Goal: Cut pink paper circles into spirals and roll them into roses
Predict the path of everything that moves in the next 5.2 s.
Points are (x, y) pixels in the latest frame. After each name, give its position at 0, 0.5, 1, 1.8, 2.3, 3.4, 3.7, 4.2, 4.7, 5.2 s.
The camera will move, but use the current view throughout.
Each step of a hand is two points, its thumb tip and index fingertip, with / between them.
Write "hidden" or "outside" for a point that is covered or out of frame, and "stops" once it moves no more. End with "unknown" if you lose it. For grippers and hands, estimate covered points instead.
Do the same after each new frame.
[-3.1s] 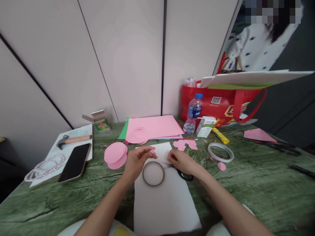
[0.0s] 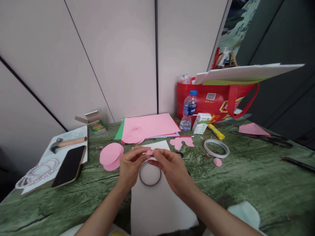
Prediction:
right hand: (154, 151)/(151, 154) (155, 151)/(151, 155) (155, 151)/(152, 156) (158, 149)/(161, 149) (157, 152)/(159, 151) (160, 154)/(156, 157) (161, 152)/(157, 157) (166, 153)/(159, 155) (163, 155)/(157, 156) (161, 155)/(156, 156)

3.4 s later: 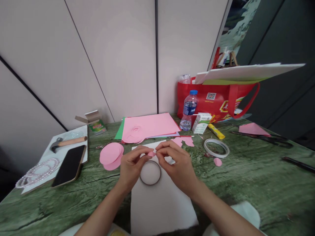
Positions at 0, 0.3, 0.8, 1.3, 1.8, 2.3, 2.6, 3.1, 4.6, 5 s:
left hand: (152, 155)/(155, 152) (152, 155)/(155, 152) (151, 154)/(154, 152) (151, 155)/(154, 152) (151, 155)/(155, 153) (151, 154)/(152, 150) (151, 155)/(151, 149) (149, 152)/(148, 146) (152, 156)/(156, 154) (152, 155)/(156, 154)

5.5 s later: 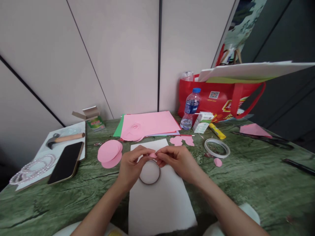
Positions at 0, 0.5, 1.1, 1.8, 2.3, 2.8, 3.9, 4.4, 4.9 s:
small rolled pink paper rose: (153, 155) (152, 156) (152, 156) (153, 157) (154, 156) (148, 153) (153, 156) (153, 156) (155, 164)
left hand: (151, 155)/(157, 154) (151, 156)/(156, 155) (152, 156)/(157, 155) (153, 156)/(157, 156) (153, 156)/(157, 155) (148, 152)/(149, 149) (154, 157)/(157, 155) (156, 158)/(158, 157) (158, 168)/(159, 167)

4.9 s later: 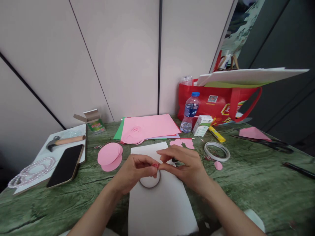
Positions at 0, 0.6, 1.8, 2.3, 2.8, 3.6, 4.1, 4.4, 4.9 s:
small rolled pink paper rose: (156, 167) (162, 188) (155, 157) (153, 158) (152, 155) (128, 152) (125, 152) stops
left hand: (158, 171)/(160, 169) (164, 194)/(166, 194) (154, 156)/(157, 157) (153, 156)/(155, 157) (150, 153)/(152, 154) (107, 142)/(105, 140) (102, 145)/(98, 141) (109, 143)/(103, 140) (153, 169)/(149, 166)
right hand: (160, 166)/(157, 157) (160, 192)/(162, 184) (156, 160)/(156, 157) (156, 161)/(154, 160) (157, 158)/(155, 157) (132, 153)/(131, 153) (126, 153)/(127, 151) (145, 140)/(144, 141) (178, 174)/(170, 162)

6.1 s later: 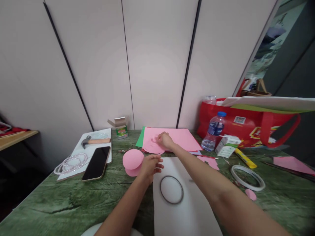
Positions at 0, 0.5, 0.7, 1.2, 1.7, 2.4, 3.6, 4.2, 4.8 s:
pink paper spiral: (165, 134) (181, 124) (195, 128) (187, 162) (181, 170) (180, 164) (178, 175) (179, 183) (179, 184)
left hand: (162, 160)/(160, 157) (152, 146)/(167, 154) (153, 145)/(174, 154) (166, 151)/(175, 160) (166, 149)/(184, 161) (180, 165)/(178, 150) (182, 162)/(181, 162) (181, 161)/(181, 165) (181, 161)/(181, 165)

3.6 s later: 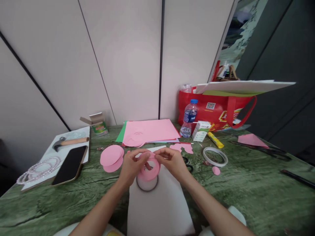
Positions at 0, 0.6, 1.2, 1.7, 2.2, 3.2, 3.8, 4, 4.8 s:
pink paper spiral: (149, 167) (148, 175) stops
left hand: (151, 154)/(151, 154) (150, 154)/(151, 157) (150, 154)/(151, 157) (150, 154)/(151, 157) (151, 154)/(152, 158) (151, 154)/(151, 158) (151, 154)/(152, 158) (152, 154)/(152, 159) (155, 159)/(157, 164)
right hand: (155, 156)/(154, 156) (159, 153)/(153, 153) (155, 158)/(152, 153) (156, 154)/(151, 153) (155, 155)/(152, 153) (157, 155)/(156, 144) (158, 154)/(156, 145) (158, 155)/(157, 146) (154, 162)/(159, 146)

